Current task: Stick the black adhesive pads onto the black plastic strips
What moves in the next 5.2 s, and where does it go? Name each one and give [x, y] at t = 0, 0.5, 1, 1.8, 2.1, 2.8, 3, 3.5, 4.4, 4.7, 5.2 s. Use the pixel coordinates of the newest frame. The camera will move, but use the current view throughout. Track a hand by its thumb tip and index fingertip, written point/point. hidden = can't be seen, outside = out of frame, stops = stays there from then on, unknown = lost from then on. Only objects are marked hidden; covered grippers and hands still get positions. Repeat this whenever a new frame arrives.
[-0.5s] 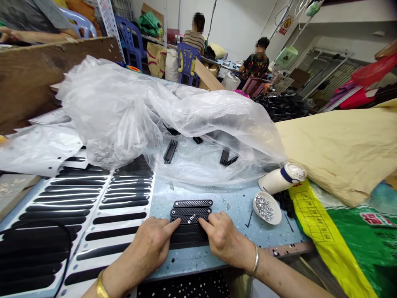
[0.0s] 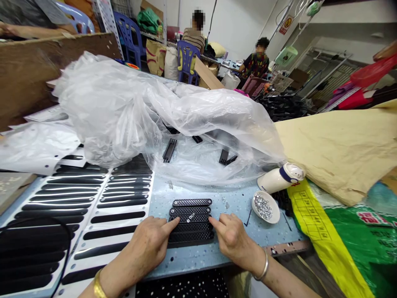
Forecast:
left hand: [163, 230]/[181, 220] [157, 232]/[176, 222] [172, 228]/[181, 222] [176, 230]/[178, 238] [174, 234]/[182, 228] [165, 239]/[180, 232] [167, 239]/[181, 231] stops
right hand: [222, 227]/[209, 220] [220, 228]/[207, 221] [208, 219]/[202, 219] [203, 228]/[201, 235] [197, 221]/[195, 227] [211, 235]/[205, 239] [209, 235]/[204, 233] [214, 234]/[201, 227] [227, 237]/[210, 226] [226, 236]/[211, 226] [225, 244]/[210, 227]

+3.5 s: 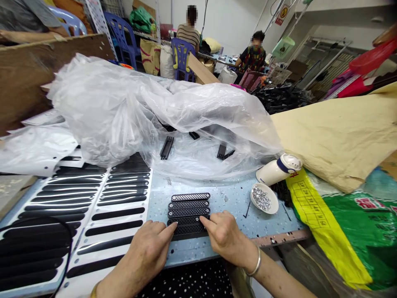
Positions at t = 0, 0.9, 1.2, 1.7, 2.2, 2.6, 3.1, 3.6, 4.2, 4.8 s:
left hand: [165, 233]/[179, 225] [167, 234]/[179, 224] [168, 233]/[179, 223] [167, 234]/[180, 224] [168, 233]/[178, 222] [163, 237]/[174, 225] [155, 234]/[174, 226] [150, 231]/[174, 225] [164, 238]/[175, 223] [166, 237]/[176, 224]
right hand: [212, 226]/[199, 220] [225, 228]/[208, 219] [224, 227]/[209, 218] [223, 236]/[208, 220] [224, 240]/[208, 221] stops

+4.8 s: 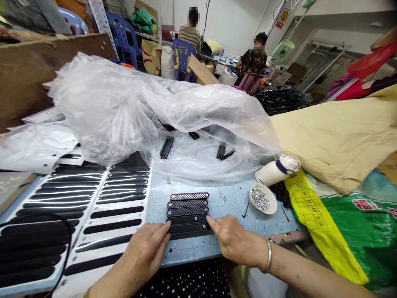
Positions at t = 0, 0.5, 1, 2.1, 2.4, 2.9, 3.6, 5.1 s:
left hand: [165, 236]/[175, 223] [165, 235]/[174, 223] [165, 234]/[172, 223] [165, 233]/[174, 222] [170, 231]/[178, 220] [186, 227]/[195, 224] [172, 242]/[192, 228] [144, 252]/[172, 232]
right hand: [224, 238]/[206, 220] [212, 220]/[207, 227] [208, 220]/[207, 219] [208, 215]/[210, 220] [211, 228]/[207, 228] [217, 239]/[203, 228] [222, 244]/[206, 229] [224, 250]/[207, 231]

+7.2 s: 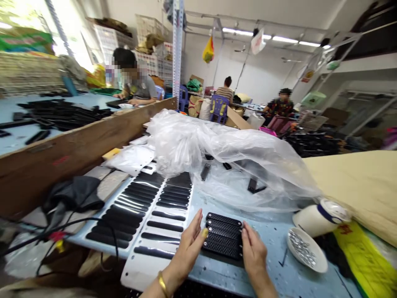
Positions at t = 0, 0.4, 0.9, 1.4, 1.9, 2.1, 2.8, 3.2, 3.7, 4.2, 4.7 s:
black adhesive pad: [155, 253] [155, 253] [155, 253] [157, 260] [187, 223] [205, 211] [217, 266] [259, 249] [236, 228] [240, 242] [222, 251]
white backing sheet of black pads: [164, 227] [164, 233] [173, 236] [168, 233] [169, 229] [171, 215] stops
left hand: [204, 232]/[201, 212] [124, 273]/[112, 289] [149, 283]/[154, 274] [157, 267]/[160, 262] [149, 252]/[149, 234] [139, 244]/[143, 226] [209, 248]/[205, 261] [203, 249]/[198, 234] [205, 239]/[207, 228] [202, 245]/[205, 242] [197, 248]/[203, 239]
right hand: [244, 231]/[241, 222] [172, 267]/[163, 260] [165, 279]/[163, 265] [165, 260]/[159, 272] [190, 216]/[182, 229] [209, 220]/[204, 218] [227, 278]/[222, 267] [257, 246]/[254, 247] [241, 238]/[239, 232] [246, 252]/[243, 245] [239, 262]/[231, 252]

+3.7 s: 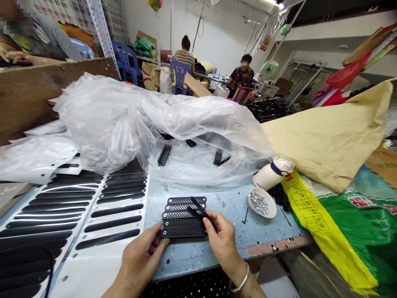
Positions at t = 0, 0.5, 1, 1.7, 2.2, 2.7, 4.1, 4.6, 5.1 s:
black plastic strip: [184, 233] [183, 238] [180, 246] [173, 250] [174, 250] stops
black adhesive pad: [202, 210] [203, 226] [183, 244] [171, 245] [171, 245] [173, 244] stops
left hand: [165, 237]/[167, 223] [160, 246]/[165, 241] [154, 253]/[162, 238] [156, 252]/[162, 245] [156, 253]/[162, 246] [157, 253]/[163, 246] [158, 250]/[166, 242] stops
right hand: [206, 219]/[205, 214] [211, 233]/[207, 227] [203, 248]/[194, 241] [192, 246]/[184, 243] [190, 246]/[184, 242] [192, 245]/[186, 241] [191, 244]/[183, 243] [190, 246]/[185, 240] [193, 247]/[185, 238]

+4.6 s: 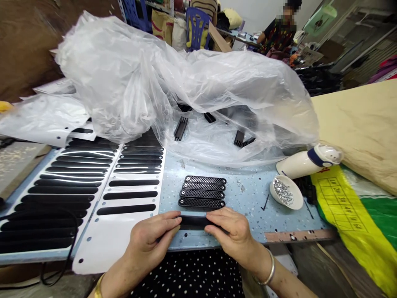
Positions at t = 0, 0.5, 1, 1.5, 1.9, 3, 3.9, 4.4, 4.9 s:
black plastic strip: [193, 226] [193, 224] [202, 222] [198, 224] stops
black plastic strip: [202, 203] [202, 203] [202, 203] [202, 203] [202, 203] [202, 203] [202, 203] [196, 196] [196, 206]
black adhesive pad: [193, 221] [193, 220] [203, 219] [198, 222] stops
black adhesive pad: [127, 209] [127, 209] [127, 209] [127, 209] [127, 209] [194, 207] [225, 207] [213, 199] [200, 206]
white backing sheet of black pads: [130, 196] [130, 196] [130, 196] [130, 196] [133, 226] [125, 195] stops
left hand: [176, 225]/[185, 221] [176, 224]/[184, 221] [176, 224]/[183, 219] [81, 257]/[75, 273] [82, 297]/[90, 291] [87, 263]/[78, 240] [175, 205]/[175, 199] [182, 199]/[183, 196] [177, 206]/[181, 202]
right hand: [208, 225]/[203, 219] [211, 226]/[203, 217] [232, 223]/[231, 217] [124, 262]/[117, 249] outside [178, 218]/[173, 211] [230, 212]/[227, 208] [222, 203]/[218, 199] [214, 208]/[207, 203]

